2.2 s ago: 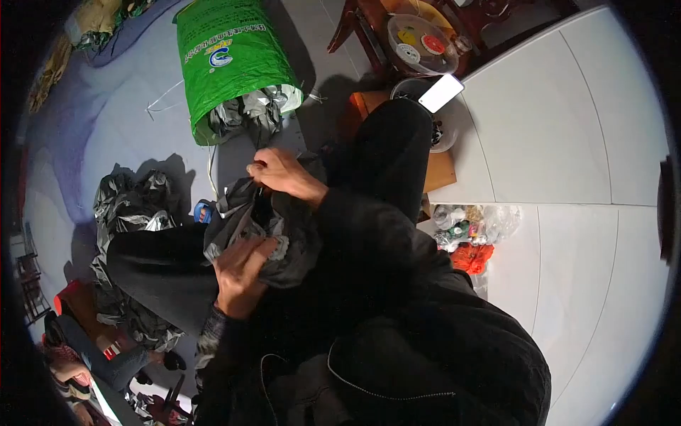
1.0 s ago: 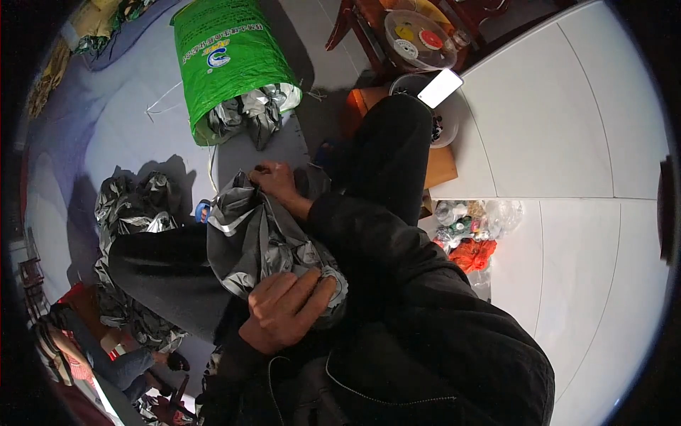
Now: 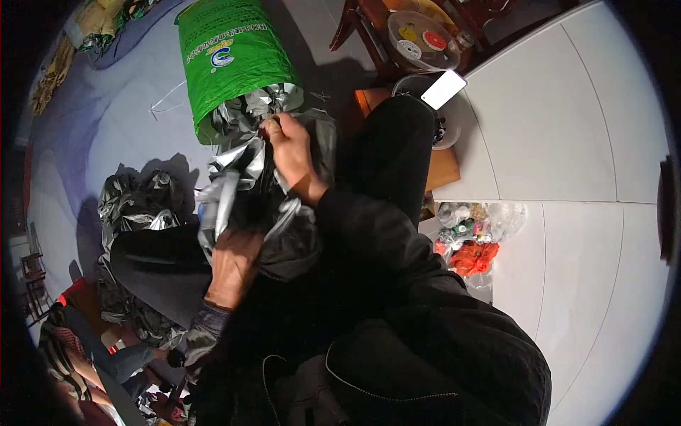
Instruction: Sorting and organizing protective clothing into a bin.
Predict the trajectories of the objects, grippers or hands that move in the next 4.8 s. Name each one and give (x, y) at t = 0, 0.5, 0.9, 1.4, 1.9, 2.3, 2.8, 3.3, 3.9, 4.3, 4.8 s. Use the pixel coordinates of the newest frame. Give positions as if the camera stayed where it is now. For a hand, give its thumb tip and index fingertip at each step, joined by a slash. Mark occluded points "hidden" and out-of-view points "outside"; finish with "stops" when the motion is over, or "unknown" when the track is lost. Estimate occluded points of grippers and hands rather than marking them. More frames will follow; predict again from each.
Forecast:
gray folding umbrella with silver lining: (261, 200) (264, 197) (264, 196) (264, 197) (265, 200) (278, 188) (282, 195) (281, 192) (279, 198) (275, 201) (270, 207)
left hand: (255, 250)/(261, 238) (263, 241)/(267, 228) (268, 247)/(274, 227) (278, 240)/(280, 228) (263, 245)/(264, 235) (274, 241)/(279, 228) (279, 254)/(277, 245) (275, 255)/(275, 246) (274, 262)/(276, 250) (271, 264)/(273, 256) (266, 269)/(265, 263)
right hand: (269, 123)/(266, 123) (272, 124)/(265, 129) (278, 124)/(271, 129) (273, 129)/(268, 134) (289, 123)/(281, 133) (322, 115)/(321, 122) (324, 110)/(313, 111) (327, 100)/(311, 106) (310, 110)/(296, 123) (302, 111)/(287, 123) (291, 124)/(278, 133)

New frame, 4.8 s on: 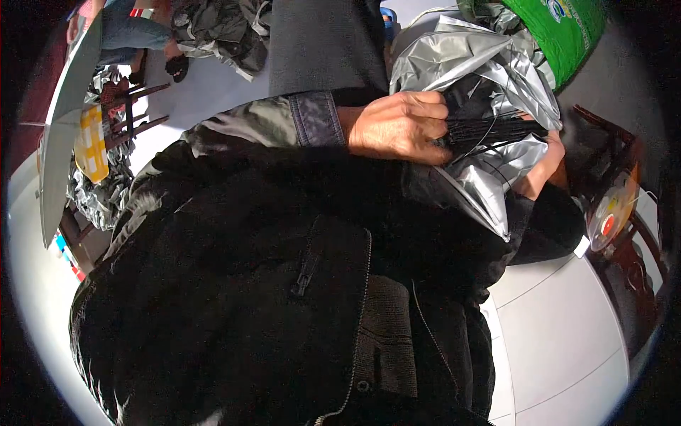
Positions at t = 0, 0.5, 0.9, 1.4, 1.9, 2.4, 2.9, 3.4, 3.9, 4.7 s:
gray folding umbrella with silver lining: (479, 122) (479, 120) (455, 102) (444, 97) (458, 104) (456, 100) (454, 96) (443, 93) (477, 54) (486, 57)
left hand: (424, 148)/(435, 149) (428, 143)/(457, 153) (420, 133)/(455, 139) (414, 128)/(451, 138) (409, 124)/(442, 135) (406, 115)/(434, 119) (403, 122)/(428, 119) (392, 118)/(429, 115) (465, 63)/(468, 49) (477, 56)/(470, 47)
right hand: (549, 121)/(536, 106) (540, 118)/(530, 104) (515, 109)/(501, 100) (499, 85)/(487, 85) (514, 89)/(505, 89) (513, 73)/(500, 74) (507, 68)/(493, 66) (490, 56)/(476, 63) (555, 113)/(552, 106) (515, 85)/(526, 72)

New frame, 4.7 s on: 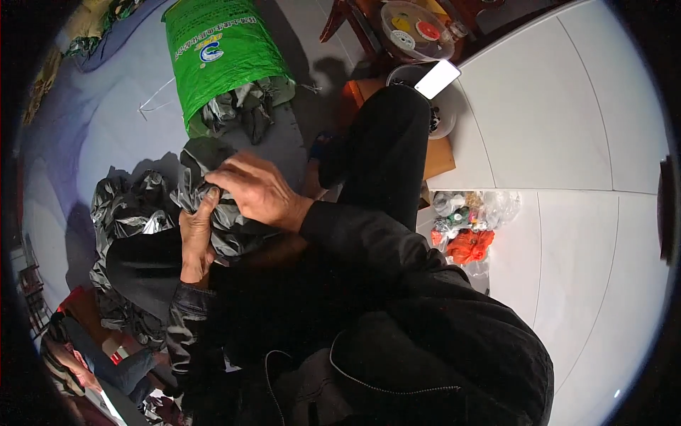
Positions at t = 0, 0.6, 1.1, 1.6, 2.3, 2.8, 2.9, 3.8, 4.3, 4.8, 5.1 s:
gray folding umbrella with silver lining: (213, 194) (213, 194) (200, 184) (191, 175) stops
right hand: (230, 180)/(216, 174) (226, 196)/(224, 189) (223, 200)/(230, 189) (236, 196)/(239, 205) (231, 197)/(237, 200) (230, 198)/(243, 197) (229, 204)/(240, 199) (232, 200)/(240, 193) (231, 196)/(242, 194) (232, 197)/(243, 197) (231, 204)/(241, 210)

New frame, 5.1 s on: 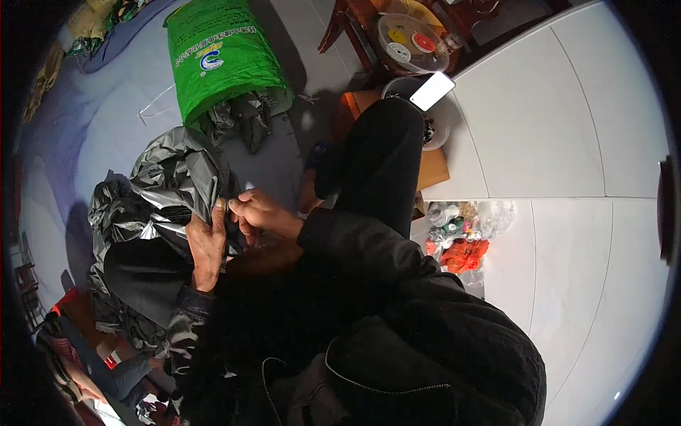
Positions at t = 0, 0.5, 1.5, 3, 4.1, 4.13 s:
gray folding umbrella with silver lining: (186, 181) (183, 183) (185, 185) (197, 189) (233, 176) (232, 176)
left hand: (219, 203)/(215, 202) (218, 203)/(212, 201) (218, 202)/(215, 202) (205, 198)/(209, 192) (159, 211)/(164, 207) (159, 212)/(163, 208)
right hand: (228, 212)/(237, 218) (229, 208)/(237, 219) (230, 216)/(235, 218) (221, 206)/(229, 195) (300, 128)/(301, 117) (300, 128)/(300, 116)

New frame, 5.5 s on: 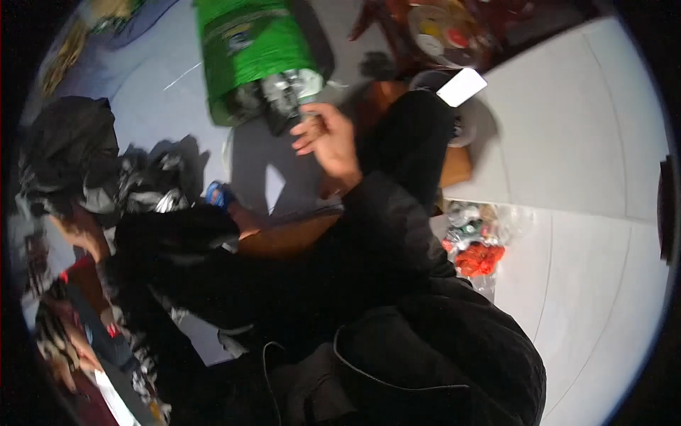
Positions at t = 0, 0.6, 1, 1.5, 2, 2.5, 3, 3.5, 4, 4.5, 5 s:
gray folding umbrella with silver lining: (69, 160) (107, 266) (112, 266) (118, 267) stops
gray folding umbrella: (281, 100) (281, 100) (281, 100) (281, 100) (288, 109) (282, 173) (283, 172) (236, 133) (254, 152) (273, 170) (230, 179)
left hand: (77, 198)/(66, 197) (114, 278)/(98, 276) (104, 232)/(95, 226) (235, 215)/(232, 205) (246, 202)/(243, 193) (243, 207)/(240, 199) (250, 202)/(247, 195) (237, 195)/(216, 170) (248, 177)/(215, 143) (225, 173)/(229, 161) (216, 170)/(234, 158)
right hand: (310, 123)/(305, 108) (307, 130)/(302, 122) (284, 140)/(285, 141) (296, 140)/(298, 135) (301, 151)/(302, 147) (293, 162)/(301, 162) (292, 162)/(297, 154) (289, 120)/(285, 113) (284, 108)/(267, 108) (323, 97)/(314, 97) (264, 176)/(263, 170)

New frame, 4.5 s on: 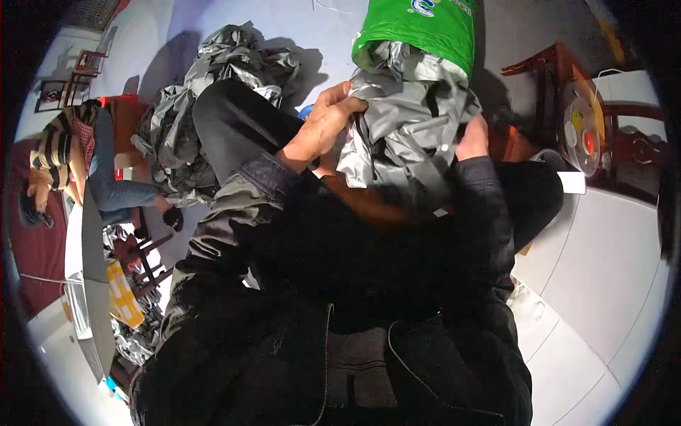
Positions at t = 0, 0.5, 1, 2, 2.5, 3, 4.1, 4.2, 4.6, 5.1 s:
gray folding umbrella: (406, 133) (388, 114) (426, 123) (428, 124) (417, 131) (378, 124) (435, 137) (440, 137) (446, 141) (451, 134)
left hand: (361, 104)/(370, 97) (357, 96)/(377, 98) (357, 97)/(374, 99) (379, 160)/(374, 151) (360, 105)/(369, 109) (350, 101)/(374, 103) (378, 130)/(376, 121) (383, 134)/(380, 124) (390, 154)/(387, 131) (391, 156)/(390, 130)
right hand: (468, 103)/(460, 98) (393, 133)/(394, 126) (391, 130)/(398, 118) (375, 138)/(383, 129) (406, 137)/(408, 129) (439, 132)/(441, 131) (420, 124)/(424, 130) (422, 123)/(426, 130) (412, 123)/(418, 130) (412, 123)/(419, 129)

